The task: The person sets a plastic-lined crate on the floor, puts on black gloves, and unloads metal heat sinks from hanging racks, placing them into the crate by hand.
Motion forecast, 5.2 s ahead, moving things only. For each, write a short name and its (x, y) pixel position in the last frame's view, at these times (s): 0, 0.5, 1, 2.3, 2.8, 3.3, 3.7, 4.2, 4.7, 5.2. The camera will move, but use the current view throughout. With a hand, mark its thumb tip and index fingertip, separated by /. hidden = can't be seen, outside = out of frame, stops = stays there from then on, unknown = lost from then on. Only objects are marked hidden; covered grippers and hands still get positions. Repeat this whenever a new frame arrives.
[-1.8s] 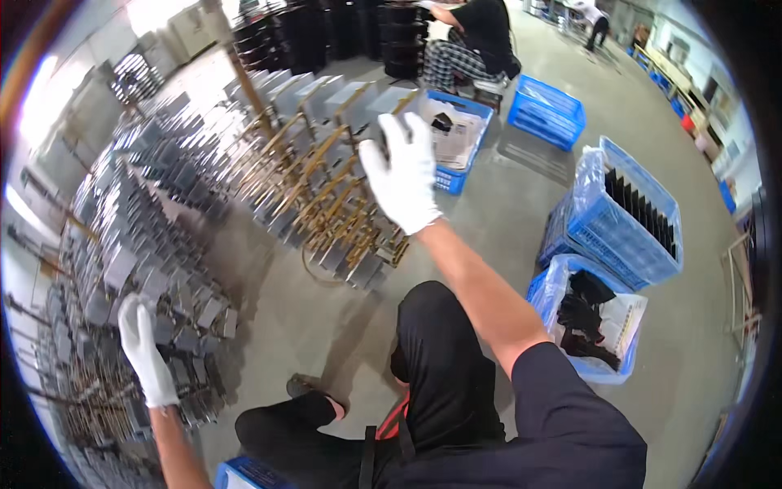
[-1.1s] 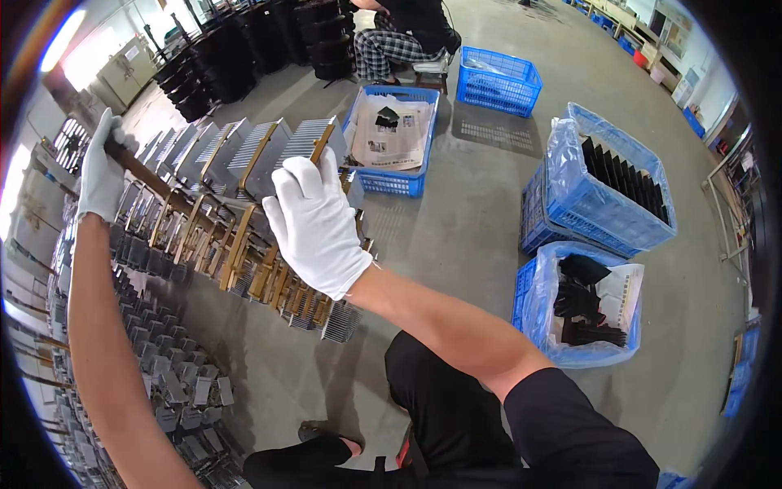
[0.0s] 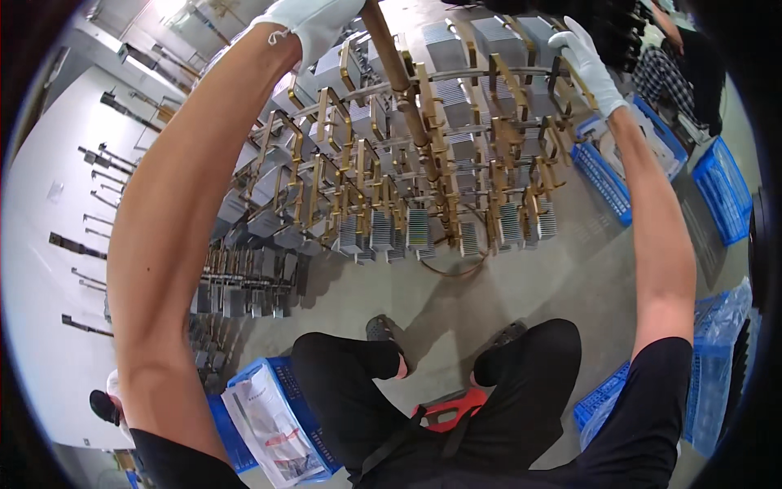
metal hanging rack of heat sinks: (422, 147) (417, 152) (401, 161) (409, 170) (465, 177) stops
left hand: outside outside (344, 15)/(338, 10) (295, 57)/(293, 52) (298, 344)/(304, 338) (382, 417)/(378, 411) (390, 472)/(378, 473) unknown
right hand: (564, 48)/(554, 41) (551, 40)/(538, 33) (534, 40)/(518, 30) (570, 431)/(576, 430) (618, 371)/(616, 360) (518, 293)/(513, 286) (483, 302)/(479, 293) (462, 318)/(457, 309) (455, 326)/(449, 319) (458, 325)/(452, 319)

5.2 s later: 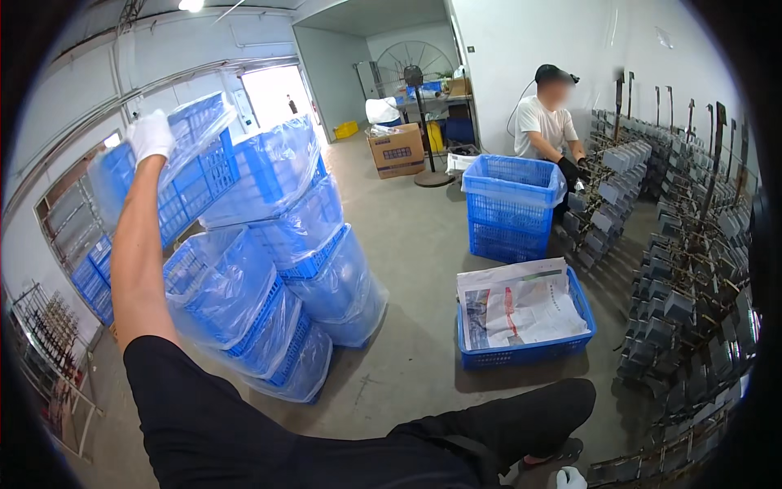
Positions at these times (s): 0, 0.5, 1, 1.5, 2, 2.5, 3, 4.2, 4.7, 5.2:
empty plastic-lined blue crate: (171, 171) (203, 90) (615, 88) hidden hidden hidden outside outside stops
left hand: (159, 123)/(159, 125) (173, 68)/(175, 43) (516, 97)/(482, 38) (597, 417)/(619, 403) outside outside (584, 488)/outside (634, 407)/(629, 405) (640, 380)/(635, 364) (598, 415)/(588, 417)
right hand: (561, 472)/(564, 467) (559, 473)/(563, 469) outside unknown

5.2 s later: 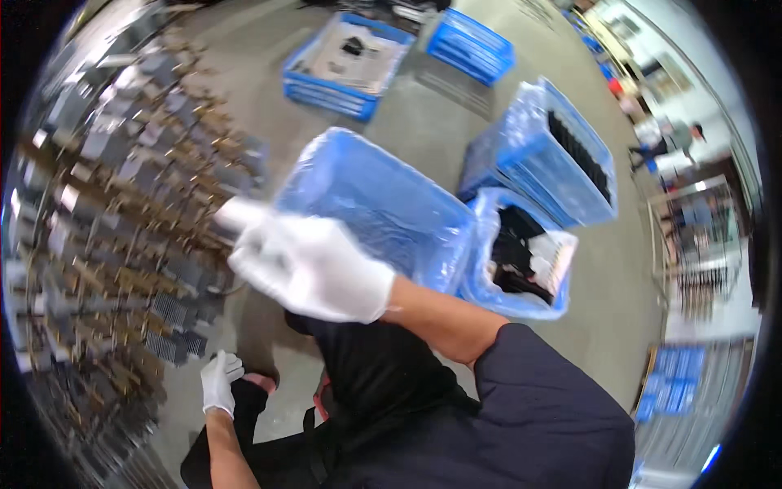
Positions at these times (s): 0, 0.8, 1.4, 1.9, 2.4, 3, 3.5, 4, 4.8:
black work glove with red cuff: (510, 253) (510, 246) (502, 212) (236, 361) (237, 349) (260, 362) (264, 364) (272, 352) (253, 347)
left hand: (224, 351)/(233, 354) (264, 364)/(265, 357) (337, 343)/(307, 310) (306, 374)/(276, 344) (233, 360)/(242, 350) (264, 363)/(263, 355) (252, 366)/(246, 349) (253, 362)/(247, 360) (248, 363)/(238, 354)
right hand: (260, 268)/(261, 245) (521, 254)/(522, 248) (498, 209)/(488, 187) (289, 264)/(275, 264) (253, 370)/(242, 330) (260, 358)/(253, 343) (266, 352)/(245, 330) (265, 355)/(239, 322) (258, 357)/(262, 353)

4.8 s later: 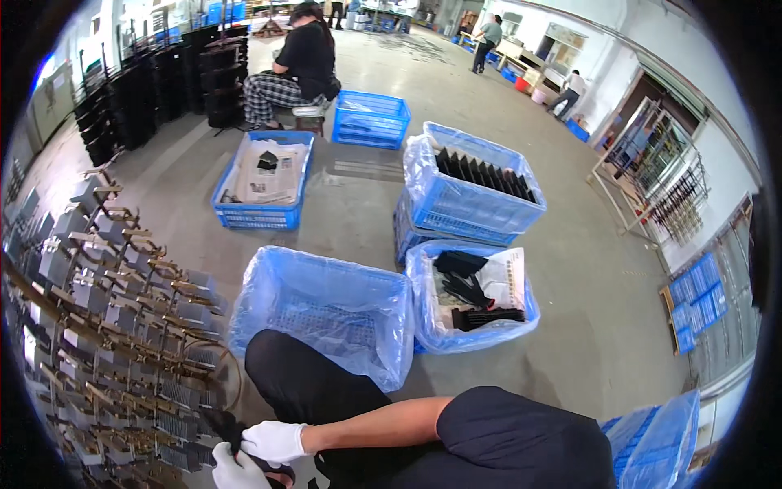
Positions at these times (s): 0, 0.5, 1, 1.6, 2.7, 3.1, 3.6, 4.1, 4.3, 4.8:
black work glove with red cuff: (229, 430) (230, 422) (230, 415) (196, 433) (198, 434) (199, 437) (202, 425) outside outside outside
left hand: (237, 449)/(227, 444) (252, 450)/(246, 450) (254, 442)/(253, 443) (243, 460)/(239, 458) (269, 465)/(266, 463) (282, 469)/(279, 463) (277, 467)/(274, 466) (249, 479)/(247, 474) (260, 478)/(257, 474) (282, 484)/(276, 481)
right hand: (247, 446)/(252, 443) (241, 419)/(240, 423) (236, 422)/(240, 426) (193, 422)/(183, 427) (171, 412)/(156, 410) (166, 408)/(155, 406) unknown

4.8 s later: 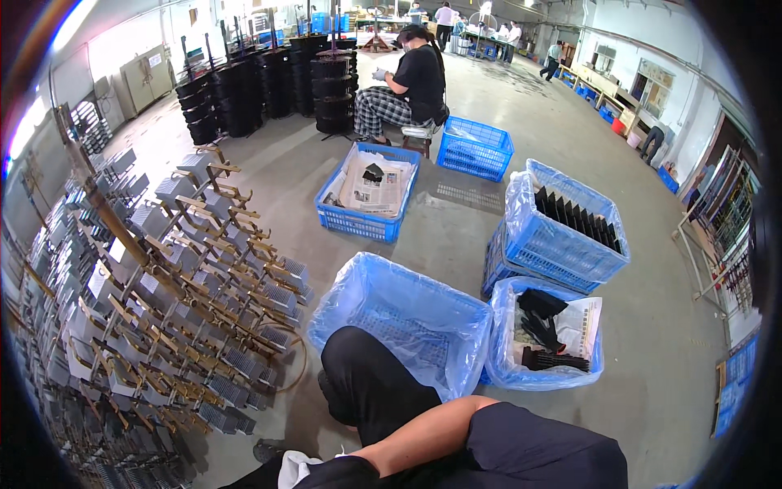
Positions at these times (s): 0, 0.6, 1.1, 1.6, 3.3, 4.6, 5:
black work glove with red cuff: (336, 476) (349, 477) (335, 468) (317, 455) (456, 342) (560, 322) (367, 375)
black work glove with red cuff: (540, 331) (540, 331) (540, 331) (540, 331) (540, 331) (537, 300) (273, 369)
left hand: (313, 467)/(309, 463) (325, 464)/(331, 465) (394, 469)/(379, 466) (266, 423)/(270, 398) (284, 429)/(241, 369) (270, 429)/(259, 415) (338, 408)/(298, 375)
right hand: outside/(263, 477) outside/(250, 459) outside/(238, 445) outside/(236, 448) (417, 343)/(415, 315) (543, 304)/(544, 296) (336, 387)/(317, 373)

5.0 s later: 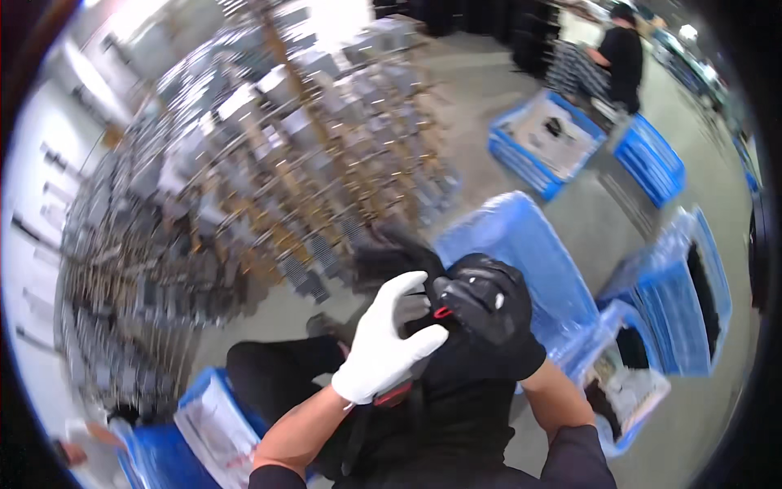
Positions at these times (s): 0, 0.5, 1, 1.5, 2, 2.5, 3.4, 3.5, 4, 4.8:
black work glove with red cuff: (491, 315) (389, 330) (388, 337) (396, 338) (392, 345) (403, 353) (381, 369) (384, 369) (378, 388) (407, 294)
black work glove with red cuff: (397, 259) (328, 302) (334, 306) (351, 322) (358, 313) (335, 309) (340, 312) (342, 306) (338, 320) (326, 317)
left hand: (441, 333)/(417, 277) (335, 331)/(333, 312) (329, 328)/(330, 318) (338, 329)/(333, 317) (340, 347)/(345, 331) (334, 329)/(342, 326) (322, 268)/(355, 251) (318, 265)/(353, 245) (302, 281)/(335, 255) (325, 289)/(338, 261)
right hand: (451, 310)/(446, 287) (359, 338)/(342, 301) (350, 336)/(350, 310) (361, 326)/(361, 324) (358, 336)/(356, 329) (366, 348)/(371, 344) (344, 389)/(347, 379) (346, 390)/(350, 379) (348, 410)/(349, 402) (364, 282)/(366, 265)

